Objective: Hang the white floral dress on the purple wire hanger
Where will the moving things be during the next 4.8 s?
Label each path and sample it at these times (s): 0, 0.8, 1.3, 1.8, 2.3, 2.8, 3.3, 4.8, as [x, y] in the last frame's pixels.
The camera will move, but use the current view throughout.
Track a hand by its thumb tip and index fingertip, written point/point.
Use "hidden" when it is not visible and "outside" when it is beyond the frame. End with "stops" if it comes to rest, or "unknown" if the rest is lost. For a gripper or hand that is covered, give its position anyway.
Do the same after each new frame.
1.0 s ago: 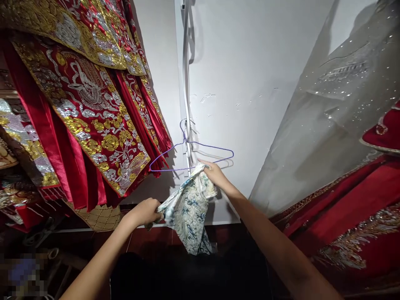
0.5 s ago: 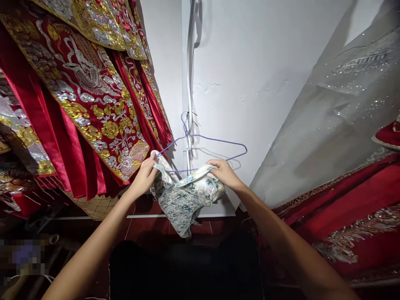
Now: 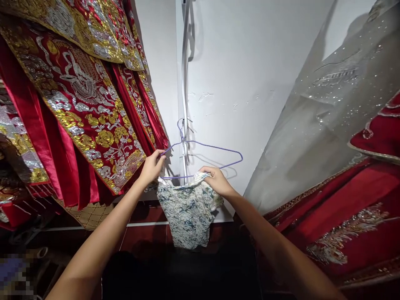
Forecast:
white floral dress: [188, 208] [196, 200] [200, 191] [196, 194] [187, 194] [168, 237] [193, 192] [187, 198]
purple wire hanger: [195, 157] [191, 154] [188, 149] [188, 148] [167, 156] [181, 193] [203, 153] [184, 172]
left hand: [165, 157]/[167, 153] [157, 147]/[161, 148] [162, 158]/[165, 154] unknown
right hand: [203, 178]/[197, 177] [236, 169]/[233, 169] unknown

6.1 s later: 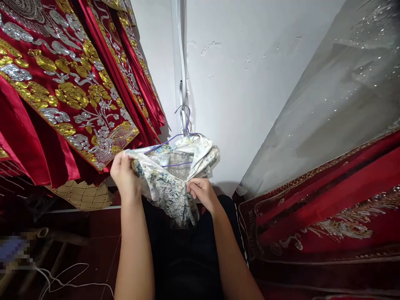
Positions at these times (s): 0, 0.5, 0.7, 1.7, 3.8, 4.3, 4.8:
white floral dress: [175, 179] [201, 175] [197, 178] [195, 210] [192, 182] [201, 192] [153, 209]
purple wire hanger: [182, 145] [182, 145] [182, 145] [182, 145] [187, 142] [180, 139] [154, 163]
left hand: [128, 154]/[130, 154] [182, 183]/[181, 184] [181, 171]/[185, 175] [193, 176]/[199, 172] [152, 147]/[147, 157] [167, 144]/[173, 148] [155, 170]/[155, 181]
right hand: [188, 184]/[189, 194] [189, 197]/[191, 209] [195, 178]/[193, 190] [193, 192]/[188, 193] unknown

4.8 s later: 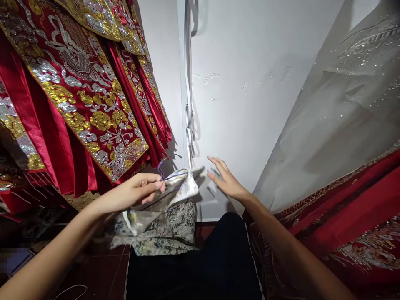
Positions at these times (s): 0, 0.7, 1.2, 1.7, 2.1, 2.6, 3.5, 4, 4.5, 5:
white floral dress: [161, 221] [198, 198] [193, 189] [193, 193] [194, 196] [196, 192] [206, 192] [200, 197] [182, 199] [171, 215]
purple wire hanger: [164, 177] [190, 158] [189, 155] [189, 155] [189, 155] [189, 155] [200, 165] [200, 166] [203, 164] [187, 161]
left hand: [164, 184]/[163, 194] [190, 201]/[193, 188] [196, 210]/[198, 204] [185, 164]/[174, 162] [199, 169]/[190, 169] [195, 173]/[187, 174] [195, 170]/[187, 164] [173, 154]/[171, 158] [169, 161]/[165, 156] [134, 202]/[128, 203]
right hand: [210, 175]/[207, 161] [242, 158]/[237, 162] [207, 203]/[207, 202] [193, 214]/[196, 219] [206, 182]/[206, 171] [192, 164]/[194, 171] [268, 170]/[272, 176] [244, 195]/[250, 198] [224, 198]/[228, 201] [204, 203]/[207, 193]

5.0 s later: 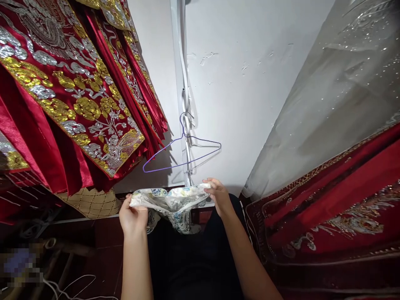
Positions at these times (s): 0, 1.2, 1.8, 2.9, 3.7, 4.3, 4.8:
white floral dress: [174, 204] [211, 212] [199, 185] [198, 189] [196, 186] [194, 194] [152, 238]
purple wire hanger: [182, 152] [182, 152] [182, 152] [194, 149] [187, 145] [158, 159] [161, 199]
left hand: [135, 195]/[129, 197] [203, 187]/[201, 163] [168, 187]/[166, 193] [162, 162]/[169, 156] [158, 150]/[161, 150] [160, 144]/[162, 154] [182, 161]/[192, 163]
right hand: [206, 190]/[207, 181] [206, 188]/[191, 192] [227, 148]/[220, 140] [232, 163]/[234, 140] unknown

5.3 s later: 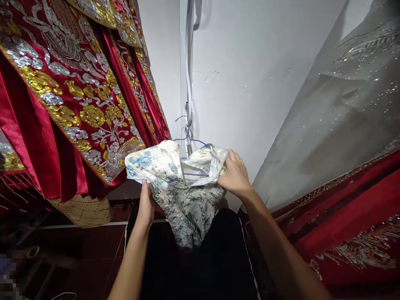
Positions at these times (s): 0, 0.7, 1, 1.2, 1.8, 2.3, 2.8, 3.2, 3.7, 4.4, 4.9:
white floral dress: [184, 190] [181, 194] [186, 193] [184, 195] [181, 194] [191, 190] [189, 195] [194, 193] [193, 193] [198, 190] [202, 199]
purple wire hanger: [193, 154] [193, 163] [196, 163] [195, 164] [194, 160] stops
left hand: [146, 181]/[156, 176] [164, 197]/[172, 190] [162, 197]/[171, 191] [162, 197]/[172, 192] [166, 210]/[157, 202] [192, 221]/[192, 217] [197, 224]/[196, 225] [190, 181]/[188, 169] [182, 160]/[182, 162] [173, 207]/[172, 211] [180, 199]/[182, 203]
right hand: [220, 173]/[216, 152] [182, 210]/[182, 220] [191, 208]/[188, 218] [190, 209]/[188, 218] [193, 213]/[192, 219] [193, 220]/[193, 230] [199, 171]/[198, 177] [195, 179]/[192, 185] [196, 186]/[195, 192] [195, 203]/[194, 212] [224, 197]/[224, 206]

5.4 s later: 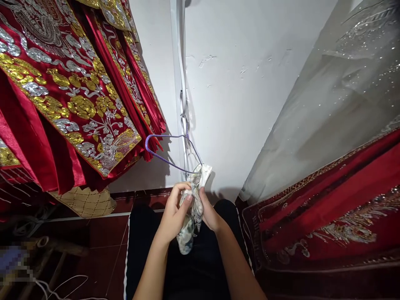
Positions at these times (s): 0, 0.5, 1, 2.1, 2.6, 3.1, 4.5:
white floral dress: [193, 207] [192, 206] [182, 198] [198, 192] [192, 192] [193, 188] [176, 197]
purple wire hanger: [176, 151] [176, 151] [199, 152] [193, 150] [185, 145] [187, 146] [161, 164]
left hand: [190, 195]/[193, 190] [171, 214]/[168, 222] [150, 186]/[153, 185] [158, 153]/[164, 150] [162, 145]/[161, 149] [162, 150]/[161, 156] [145, 153]/[144, 144]
right hand: [199, 188]/[184, 198] [207, 174]/[203, 164] [202, 173]/[210, 177] [232, 162]/[230, 159] unknown

